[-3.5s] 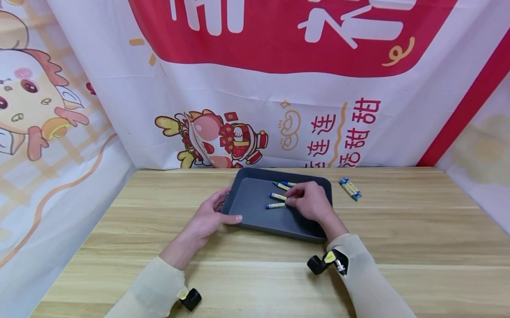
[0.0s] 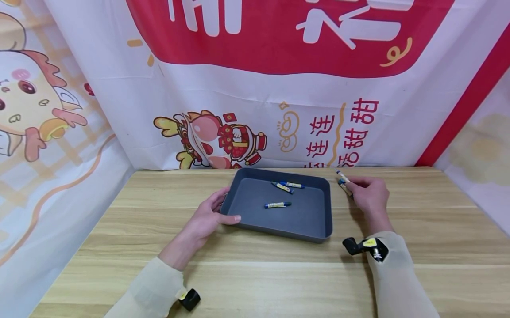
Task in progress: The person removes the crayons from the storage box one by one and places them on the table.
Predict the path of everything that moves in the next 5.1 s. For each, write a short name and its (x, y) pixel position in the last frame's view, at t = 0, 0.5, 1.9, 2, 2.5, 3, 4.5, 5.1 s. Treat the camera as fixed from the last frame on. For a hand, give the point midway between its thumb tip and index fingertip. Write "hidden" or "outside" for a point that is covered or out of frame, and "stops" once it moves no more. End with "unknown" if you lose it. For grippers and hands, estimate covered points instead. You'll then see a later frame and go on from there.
blue-tipped crayon with yellow wrapper: (343, 178) (346, 178) (353, 184) (353, 184) (352, 185) (350, 185) hidden hidden
right hand: (343, 180) (346, 180) (353, 185) (353, 185) (351, 185) (347, 184) (343, 180) (321, 172)

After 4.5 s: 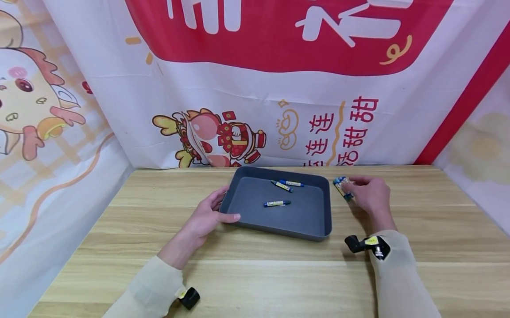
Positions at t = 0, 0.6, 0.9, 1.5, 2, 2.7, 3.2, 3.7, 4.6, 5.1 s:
dark blue crayon with yellow wrapper: (277, 203) (277, 203) (277, 203) (277, 203) (275, 204) (276, 204) (276, 199) (283, 187) (306, 172) (320, 169)
right hand: (342, 179) (320, 170) (303, 172) (280, 188) (277, 198) (276, 204) (276, 199) (283, 188) (305, 172) (320, 169)

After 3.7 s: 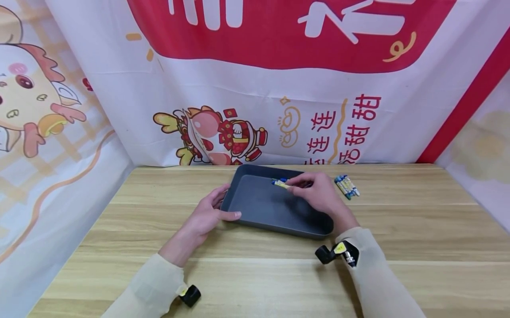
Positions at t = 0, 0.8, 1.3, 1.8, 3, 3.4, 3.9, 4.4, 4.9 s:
dark blue crayon with yellow wrapper: (284, 185) (308, 170) (322, 167) (334, 166) (354, 173) (355, 178) (355, 181) stops
right hand: (284, 186) (307, 170) (321, 167) (333, 167) (353, 175) (354, 179) (354, 181) (355, 179) (353, 172)

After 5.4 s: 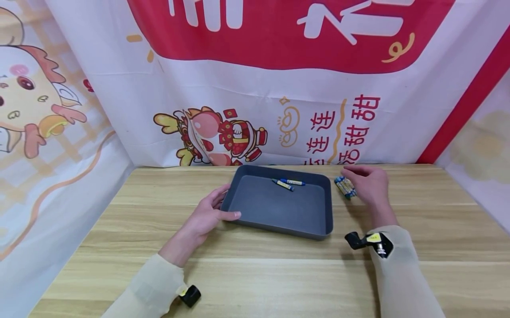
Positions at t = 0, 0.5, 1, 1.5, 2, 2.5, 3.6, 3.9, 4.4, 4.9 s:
right hand: (339, 166) (327, 164) (313, 167) (298, 171) (291, 174) (282, 176) (282, 186) (281, 183) (280, 181) (286, 178)

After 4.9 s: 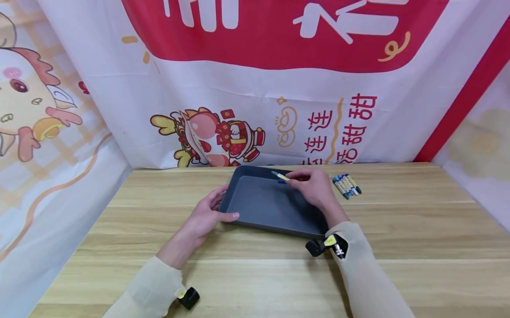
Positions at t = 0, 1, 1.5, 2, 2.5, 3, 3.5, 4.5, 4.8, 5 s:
dark green crayon with yellow wrapper: (282, 177) (308, 164) (322, 163) (334, 162) (345, 164) (353, 170) (354, 178) stops
right hand: (284, 178) (308, 165) (322, 162) (334, 161) (343, 164) (352, 170) (355, 177) stops

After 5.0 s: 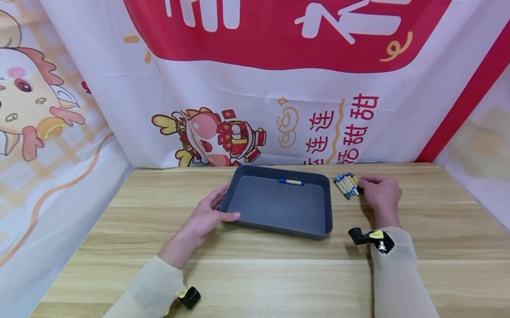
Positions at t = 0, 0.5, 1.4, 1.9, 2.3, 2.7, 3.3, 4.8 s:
bright blue crayon with yellow wrapper: (292, 181) (292, 181) (292, 181) (292, 181) (292, 181) (290, 182) (291, 181) (289, 193)
right hand: (357, 177) (346, 166) (314, 163) (300, 168) (292, 173) (288, 181) (289, 180) (285, 190)

